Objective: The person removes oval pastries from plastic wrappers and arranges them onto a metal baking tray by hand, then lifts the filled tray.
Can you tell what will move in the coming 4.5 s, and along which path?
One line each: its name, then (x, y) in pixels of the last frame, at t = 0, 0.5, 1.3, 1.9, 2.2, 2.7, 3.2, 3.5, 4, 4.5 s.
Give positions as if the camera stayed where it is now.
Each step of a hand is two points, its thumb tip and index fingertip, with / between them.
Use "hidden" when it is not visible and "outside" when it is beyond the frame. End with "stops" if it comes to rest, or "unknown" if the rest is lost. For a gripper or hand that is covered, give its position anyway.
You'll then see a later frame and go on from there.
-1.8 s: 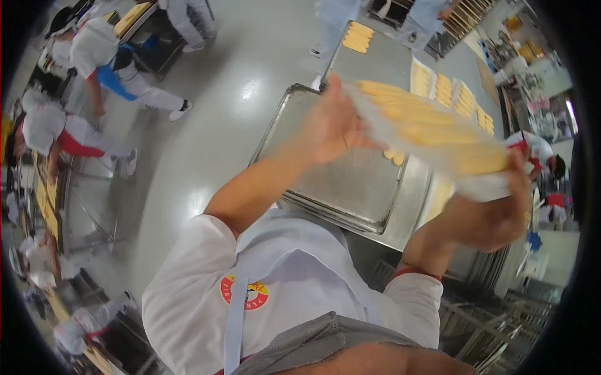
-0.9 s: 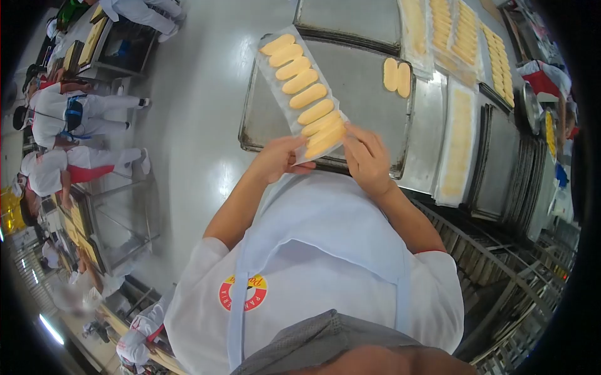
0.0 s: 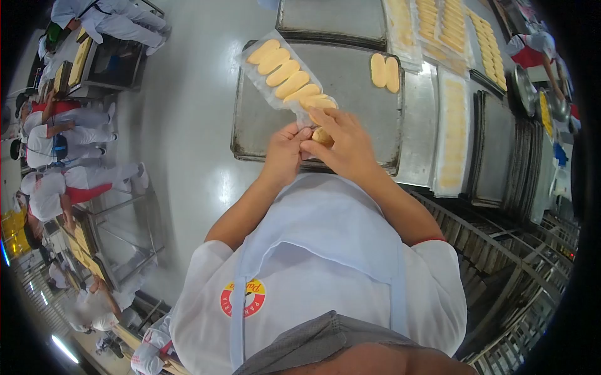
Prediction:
translucent pastry liner sheet: (291, 86) (301, 85) (313, 86) (305, 87) (292, 96) (293, 104) (293, 102) (287, 101) (277, 106) (281, 100)
pair of oval pastries: (322, 131) (336, 123) (356, 111) (374, 104) (380, 69) (352, 66) stops
pair of oval pastries: (311, 97) (320, 91) (335, 84) (327, 86) (305, 101) (312, 126) (311, 123) (301, 125) (287, 117) (296, 104)
pair of oval pastries: (287, 79) (291, 76) (298, 76) (300, 76) (287, 83) (293, 97) (292, 97) (289, 98) (268, 93) (278, 91)
pair of oval pastries: (274, 62) (274, 61) (277, 65) (282, 63) (274, 64) (278, 70) (278, 70) (272, 73) (250, 77) (256, 79)
oval pastry: (263, 51) (262, 53) (263, 60) (268, 54) (266, 52) (265, 53) (265, 52) (258, 56) (238, 68) (242, 71)
left hand: (308, 127)/(317, 123) (322, 129)/(324, 113) (340, 118)/(345, 103) (302, 114)/(307, 100) (276, 131)/(281, 119) (273, 135)/(281, 135) (287, 130)/(292, 128) (291, 129)/(291, 127) (292, 125)/(294, 127) (307, 110)/(312, 110)
right hand: (311, 144)/(314, 113) (327, 124)/(328, 103) (364, 112)/(368, 99) (392, 95)/(386, 92) (392, 64)/(392, 54) (352, 92)/(349, 82) (357, 87)/(357, 76) (307, 128)/(305, 107) (301, 130)/(297, 110) (314, 108)/(315, 95)

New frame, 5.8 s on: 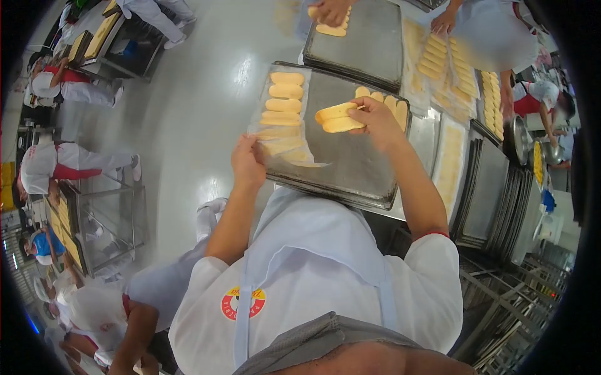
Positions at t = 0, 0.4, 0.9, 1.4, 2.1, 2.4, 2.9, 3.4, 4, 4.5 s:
translucent pastry liner sheet: (284, 120) (285, 129) (285, 133) (287, 134) (285, 121) (291, 122) (296, 127) (283, 141) (257, 158) (262, 156)
pair of oval pastries: (340, 117) (330, 99) (340, 92) stops
pair of oval pastries: (282, 112) (283, 137) (283, 142) (286, 140) (284, 119) (294, 120) (309, 123) (323, 125) (303, 87) (307, 85)
pair of oval pastries: (285, 92) (287, 108) (288, 111) (288, 109) (281, 98) (284, 97) (292, 97) (280, 107) (260, 132) (267, 133)
oval pastry: (287, 79) (288, 86) (288, 90) (289, 89) (283, 83) (289, 82) (290, 83) (277, 96) (264, 114) (273, 112)
left hand: (252, 136)/(253, 137) (255, 151)/(256, 150) (254, 142)/(262, 146) (264, 145)/(265, 147) (274, 129)/(276, 130) (278, 128)/(275, 135) (286, 139)/(283, 142) (257, 141)/(259, 140) (228, 162)/(229, 163) (231, 158)/(238, 155)
right hand: (351, 109)/(348, 105) (331, 122)/(326, 110) (338, 114)/(332, 101) (322, 110)/(323, 100) (277, 140)/(279, 120) (291, 131)/(295, 116) (305, 126)/(308, 115) (336, 113)/(331, 114) (305, 107)/(297, 96) (310, 104)/(312, 91)

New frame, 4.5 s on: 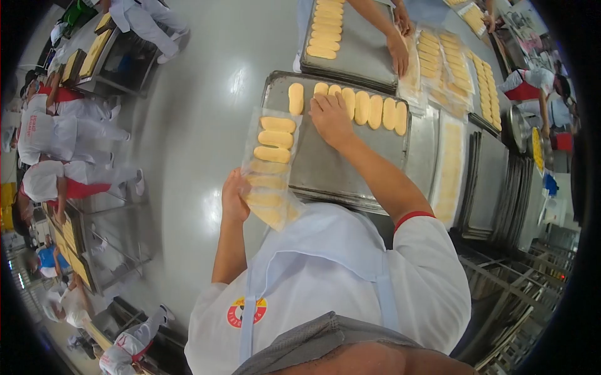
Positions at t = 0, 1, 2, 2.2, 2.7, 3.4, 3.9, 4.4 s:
translucent pastry liner sheet: (269, 169) (279, 171) (283, 170) (276, 174) (273, 179) (286, 185) (285, 173) (310, 171)
pair of oval pastries: (273, 146) (275, 132) (306, 142) (312, 141) (284, 82) (285, 88) stops
oval pastry: (278, 125) (265, 122) (283, 126) (286, 127) (281, 140) (309, 156) (301, 130) (360, 159)
left hand: (239, 173)/(246, 170) (261, 163)/(261, 162) (254, 163)/(264, 145) (244, 167)/(252, 149) (245, 182)/(258, 164) (272, 174)/(274, 167) (268, 158)/(276, 147) (289, 157)/(306, 146)
right hand: (314, 114)/(314, 101) (281, 140)/(282, 116) (308, 131)/(307, 127) (316, 129)/(314, 126) (289, 91)/(284, 77) (284, 112)/(276, 102) (290, 134)/(293, 119) (371, 156)/(365, 157)

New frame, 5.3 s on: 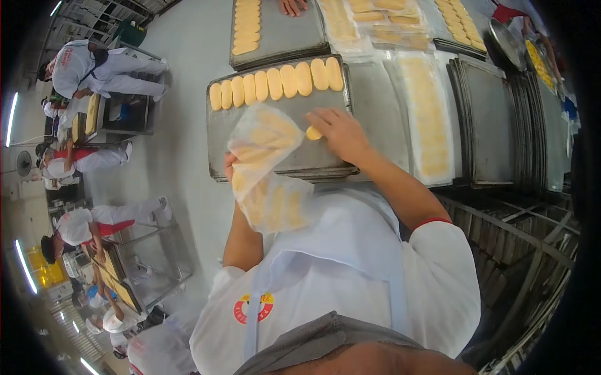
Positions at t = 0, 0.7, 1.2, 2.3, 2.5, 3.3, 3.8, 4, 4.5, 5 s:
translucent pastry liner sheet: (263, 167) (261, 143) (260, 142) (436, 112) (433, 114) (430, 110) (429, 107) (431, 106) stops
oval pastry: (315, 132) (338, 103) (337, 101) (339, 106) stops
left hand: (235, 153)/(249, 135) (244, 139)/(244, 140) (246, 142)/(247, 139) (415, 72)/(410, 66) (413, 74)/(407, 70) (418, 83)/(402, 68) (402, 74)/(395, 57) (398, 71)/(385, 52) (394, 107)/(381, 84) (366, 132)/(361, 120)
right hand: (326, 132)/(310, 113) (330, 109)/(345, 101) (330, 112)/(340, 108) (448, 163)/(448, 164) (447, 159)/(450, 164) (429, 138)/(453, 126) (417, 146)/(436, 128) (417, 146)/(436, 128) (428, 25)/(434, 26) (413, 13)/(417, 17)

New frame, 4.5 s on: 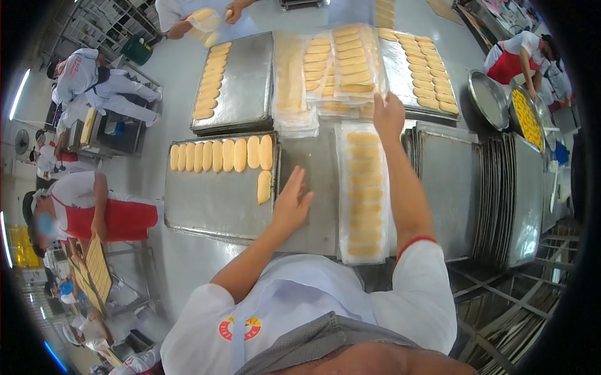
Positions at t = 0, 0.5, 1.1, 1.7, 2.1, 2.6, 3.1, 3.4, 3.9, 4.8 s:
translucent pastry liner sheet: (355, 62) (353, 56) (353, 58) (362, 89) (348, 153) (270, 173) (200, 187) (181, 190) (201, 204) (188, 204)
oval pastry: hidden hidden hidden hidden hidden (252, 206) (168, 213) (164, 223) (204, 214) (194, 222)
oval pastry: hidden hidden hidden hidden hidden (273, 215) (185, 240) (177, 232) (220, 219) (213, 220)
left hand: (310, 194)/(301, 170) (279, 216)/(278, 204) (303, 220)/(306, 208) (314, 163)/(326, 162) (302, 147)/(319, 150) (195, 205)/(210, 203) (124, 214)/(127, 203) (130, 206)/(131, 202) (175, 212)/(183, 206) (197, 225)/(205, 218)
right hand: (376, 96)/(386, 95) (370, 78)/(375, 82) (370, 73)/(372, 76) (374, 66)/(371, 67) (363, 136)/(359, 136) (306, 180)/(305, 176) (201, 230)/(195, 198) (187, 221)/(189, 206) (214, 206)/(220, 202) (200, 231)/(193, 217)

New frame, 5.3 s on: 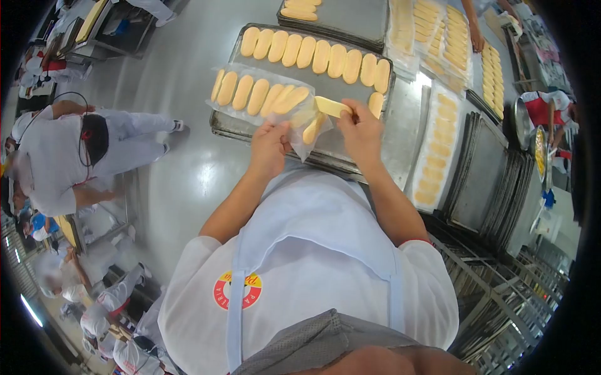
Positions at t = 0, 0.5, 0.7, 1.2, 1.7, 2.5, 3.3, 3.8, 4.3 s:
translucent pastry liner sheet: (268, 101) (268, 101) (272, 101) (280, 105) (278, 104) (273, 100) (275, 110) (276, 108) (272, 104)
oval pastry: (332, 107) (353, 108) (358, 105) (364, 102) stops
oval pastry: (313, 129) (303, 123) (310, 127) (322, 134) (325, 130) (326, 131) (347, 100) stops
left hand: (284, 123)/(288, 116) (274, 120)/(276, 110) (283, 126)/(283, 113) (297, 138)/(293, 120) (304, 135)/(301, 122) (305, 132)/(301, 113) (286, 143)/(289, 127) (281, 124)/(288, 121) (282, 124)/(288, 120)
right hand: (344, 114)/(347, 104) (349, 134)/(349, 120) (351, 128)/(353, 119) (361, 125)/(363, 113) (335, 138)/(341, 118) (328, 133)/(332, 122) (352, 127)/(349, 115) (341, 124)/(339, 114) (302, 131)/(305, 112)

